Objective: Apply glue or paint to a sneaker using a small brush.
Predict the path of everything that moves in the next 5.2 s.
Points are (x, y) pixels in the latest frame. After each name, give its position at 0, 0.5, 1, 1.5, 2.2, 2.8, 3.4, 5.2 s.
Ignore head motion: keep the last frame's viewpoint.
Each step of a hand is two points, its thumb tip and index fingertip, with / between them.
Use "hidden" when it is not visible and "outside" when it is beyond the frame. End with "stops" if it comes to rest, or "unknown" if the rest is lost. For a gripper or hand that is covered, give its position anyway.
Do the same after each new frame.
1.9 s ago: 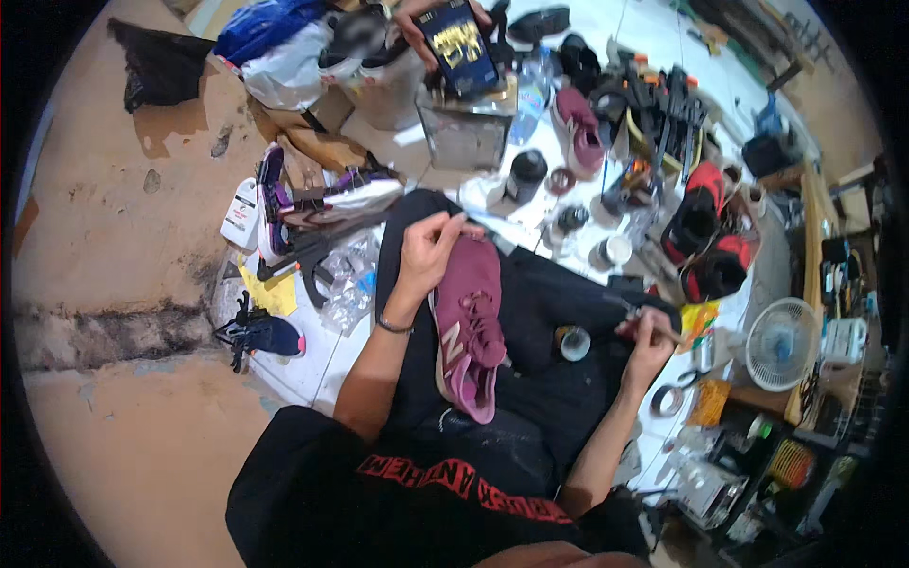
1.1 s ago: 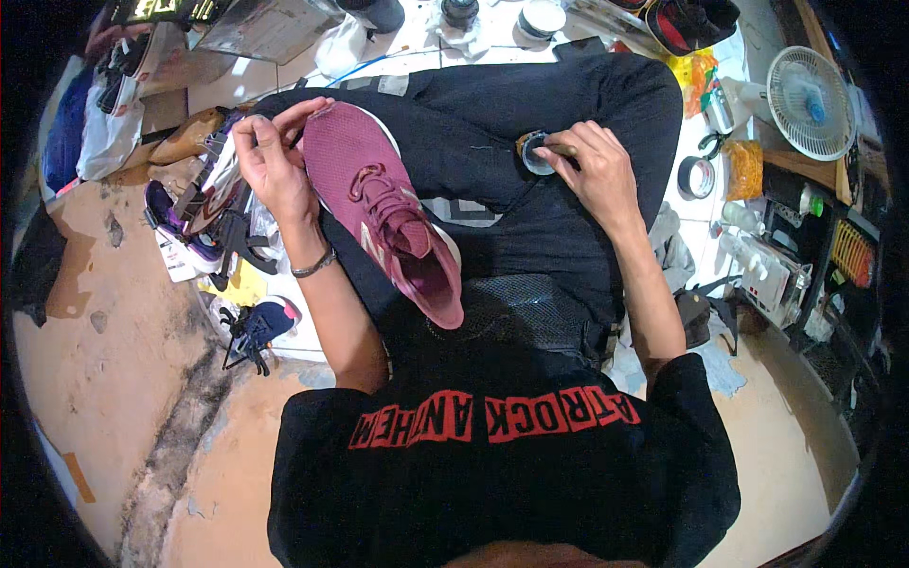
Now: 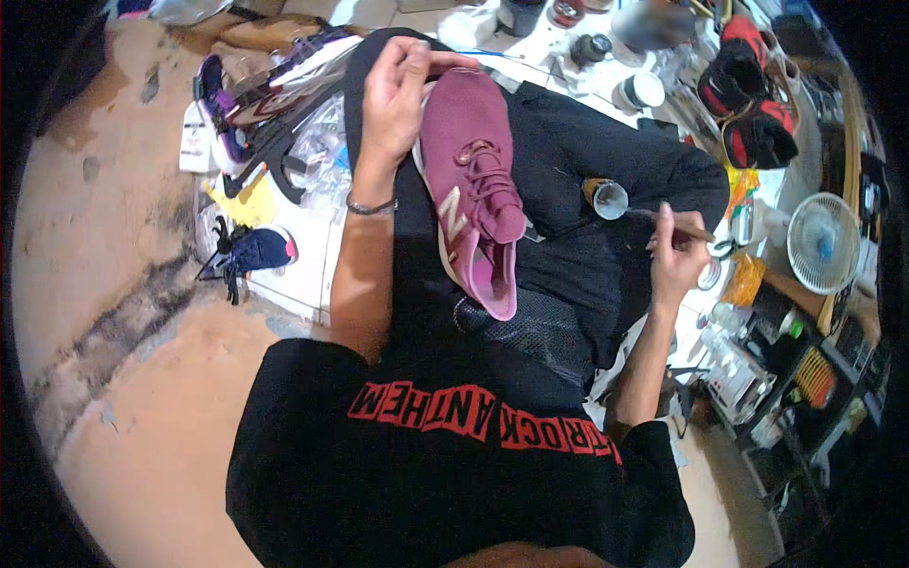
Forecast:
maroon New Balance sneaker: (472, 187) (460, 190) (466, 165) (460, 149) (461, 148) (464, 155) (466, 152) (480, 147)
wooden-handled glue applicator: (672, 224) (699, 205) (565, 85) (562, 78) (576, 87) (563, 81) (560, 81) (579, 88)
left hand: (419, 42)/(434, 54) (451, 81)/(433, 69) (475, 94)/(458, 49) (483, 90)/(466, 40) (483, 88)/(464, 43) stops
right hand: (650, 207)/(654, 221) (711, 203)/(700, 190) (549, 75)/(560, 75) (548, 62)/(560, 70) (577, 76)/(583, 78) (550, 68)/(564, 73) (550, 69)/(563, 75) (570, 80)/(571, 83)

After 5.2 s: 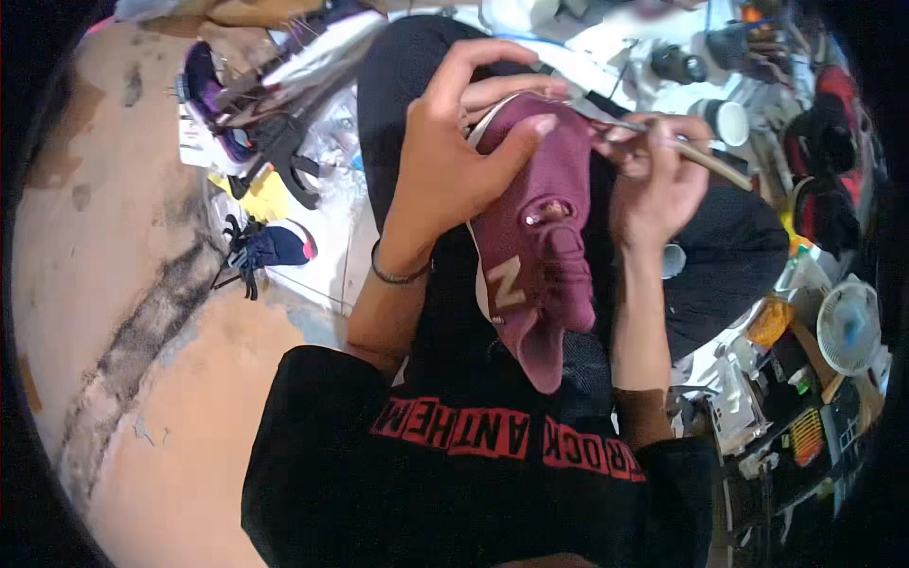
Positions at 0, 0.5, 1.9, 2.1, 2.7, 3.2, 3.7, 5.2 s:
maroon New Balance sneaker: (534, 234) (535, 235) (516, 238) (525, 237) (529, 263) (526, 271) (525, 243) (525, 243)
wooden-handled glue applicator: (668, 142) hidden (669, 149) (695, 166) (669, 222) (678, 224) (739, 183) (689, 162)
left hand: (543, 128)/(521, 64) (544, 118)/(526, 71) (530, 101)/(526, 99) (517, 91)/(528, 92) (574, 161)/(568, 147) (578, 190)/(572, 178) (528, 69)/(518, 94) (420, 82)/(451, 101)
right hand: (659, 129)/(658, 130) (647, 117)/(644, 116) (680, 134)/(674, 128) (684, 145)/(681, 134) (636, 200)/(651, 190) (647, 209)/(658, 197) (721, 156)/(721, 155) (668, 137)/(687, 101)

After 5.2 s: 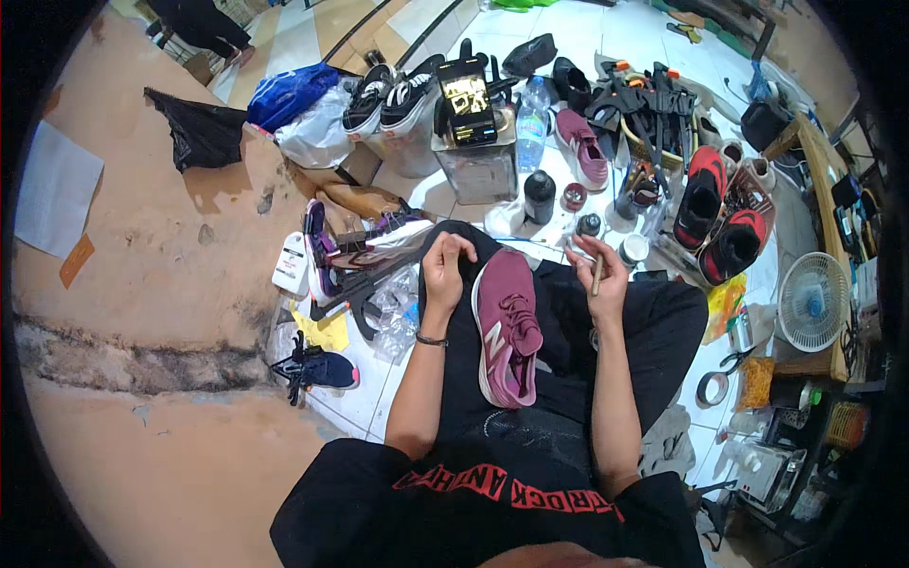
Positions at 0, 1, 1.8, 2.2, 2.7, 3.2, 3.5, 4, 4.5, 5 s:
wooden-handled glue applicator: (596, 270) (600, 247) (618, 266) (611, 264) (607, 267) (592, 271) (576, 275) (557, 287) (564, 280) (588, 284)
left hand: (457, 237)/(468, 253) (457, 182)/(466, 200) (457, 177)/(463, 179) (458, 183)/(465, 196) (472, 190)/(472, 211) (517, 265)/(511, 244) (509, 259)/(506, 247) (491, 246)/(503, 251) (499, 256)/(504, 258) (452, 246)/(463, 253)
right hand: (579, 260)/(584, 237) (596, 252)/(606, 234) (602, 253)/(610, 233) (593, 257)/(602, 234) (591, 254)/(596, 238) (578, 265)/(583, 261) (558, 271)/(564, 268) (542, 280)/(547, 279) (545, 275)/(551, 277) (514, 294)/(510, 277)

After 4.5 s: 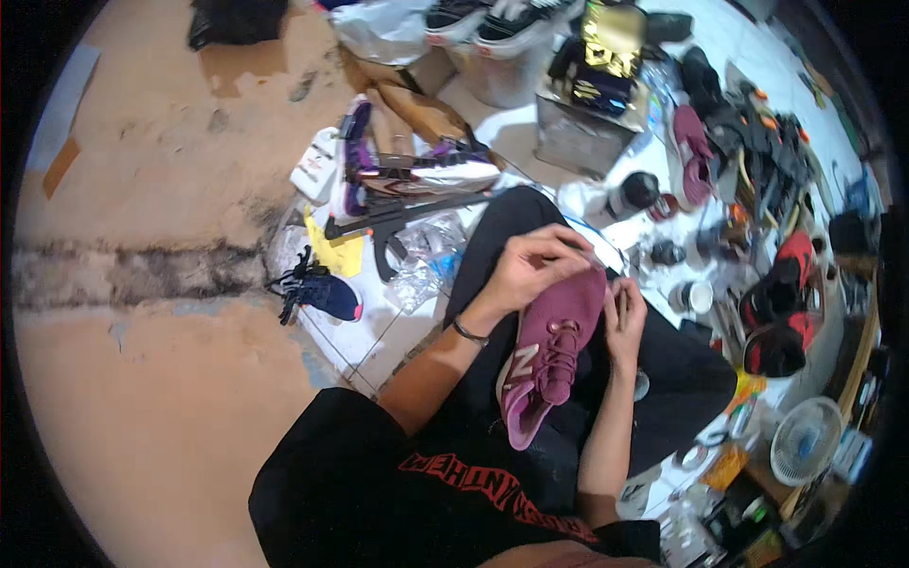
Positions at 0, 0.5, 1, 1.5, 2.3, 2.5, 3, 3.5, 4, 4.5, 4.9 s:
maroon New Balance sneaker: (551, 352) (532, 345) (521, 366) (548, 385) (542, 376) (549, 386) (650, 388) (644, 404) (629, 414) (647, 414) (646, 401)
wooden-handled glue applicator: (622, 302) (648, 328) (679, 360) (643, 371) (614, 384) (622, 391) (657, 415) (688, 437) (715, 455) (733, 453) (700, 438)
left hand: (577, 266)/(580, 269) (527, 233)/(535, 243) (557, 316)/(560, 267) (558, 327)/(550, 263) (587, 340)/(585, 277) (586, 367)/(591, 289) (620, 425)/(650, 335) (613, 429)/(653, 356) (605, 447)/(653, 386) (616, 464)/(667, 391) (612, 439)/(647, 376)
right hand: (606, 287)/(610, 292) (574, 315)/(574, 288) (661, 326)/(671, 296) (615, 371)/(624, 316) (572, 381)/(603, 341) (580, 388)/(614, 348) (654, 376)/(653, 343) (720, 414)/(716, 363) (715, 424)/(738, 404) (736, 417)/(765, 406) (754, 417)/(763, 405)

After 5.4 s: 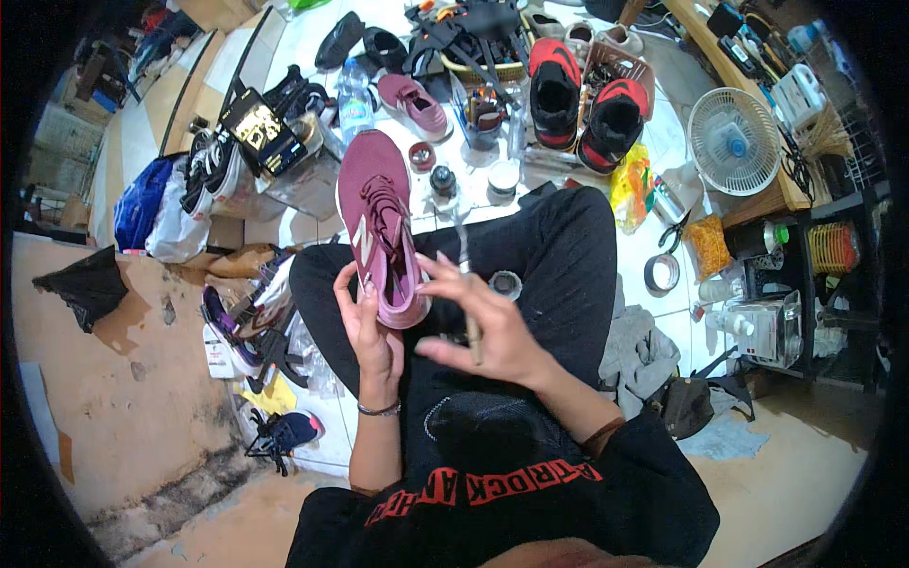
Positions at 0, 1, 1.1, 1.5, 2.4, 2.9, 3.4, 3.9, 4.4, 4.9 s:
maroon New Balance sneaker: (381, 227) (529, 21) (518, 38) (518, 38) (518, 38) hidden hidden hidden hidden hidden
maroon New Balance sneaker: (413, 105) (413, 105) (413, 105) (407, 98) (376, 339) (395, 363) stops
wooden-handled glue applicator: (469, 298) hidden hidden hidden hidden (536, 279) (531, 279) (529, 279) (553, 269) (586, 248)
left hand: (373, 288)/(357, 264) (454, 257)/(449, 258) (456, 261)/(450, 258) (451, 259)/(448, 253) (349, 301)/(343, 257) (378, 314)/(368, 283) (376, 315)/(366, 285) (377, 315)/(368, 284) (385, 314)/(370, 282) (383, 291)/(382, 273)
right hand: (434, 340)/(432, 283) (446, 22)/(445, 22) (430, 62)/(428, 65) (430, 95)/(426, 84) (495, 340)/(462, 332) (530, 285)/(536, 274) (517, 284)/(523, 276) (516, 282)/(524, 277) (527, 267)/(548, 277) (583, 229)/(580, 242)

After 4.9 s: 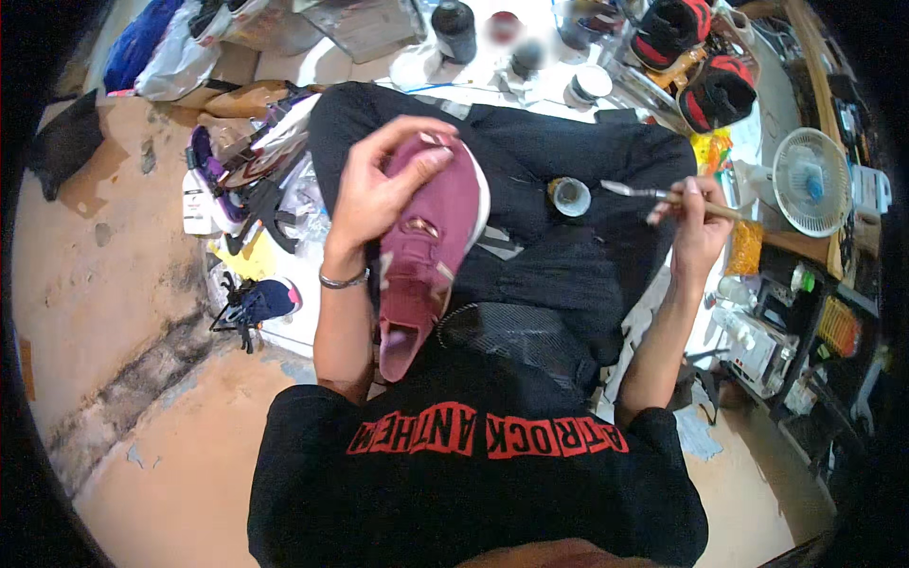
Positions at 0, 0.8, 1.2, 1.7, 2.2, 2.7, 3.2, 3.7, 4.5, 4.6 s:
maroon New Balance sneaker: (428, 248) (451, 188) (452, 180) (455, 181) (452, 185) (451, 200) (456, 198) (449, 201) (451, 212) (452, 219)
wooden-handled glue applicator: (679, 199) (507, 85) (517, 89) (521, 90) (518, 92) (523, 86) (523, 85) (524, 83) (623, 122) (640, 163)
left hand: (443, 156)/(446, 133) (440, 103)/(438, 85) (445, 101)/(443, 83) (447, 100)/(445, 85) (446, 100)/(444, 85) (447, 103)/(446, 87) (451, 96)/(451, 81) (449, 104)/(447, 86) (436, 96)/(436, 92) (427, 87)/(431, 85)
right hand: (685, 179)/(674, 189) (494, 80)/(502, 72) (507, 84)/(512, 80) (511, 83)/(522, 80) (496, 85)/(510, 78) (511, 79)/(511, 78) (505, 59)/(505, 62) (500, 77)/(503, 78) (609, 124)/(610, 115) (627, 161)/(625, 152)

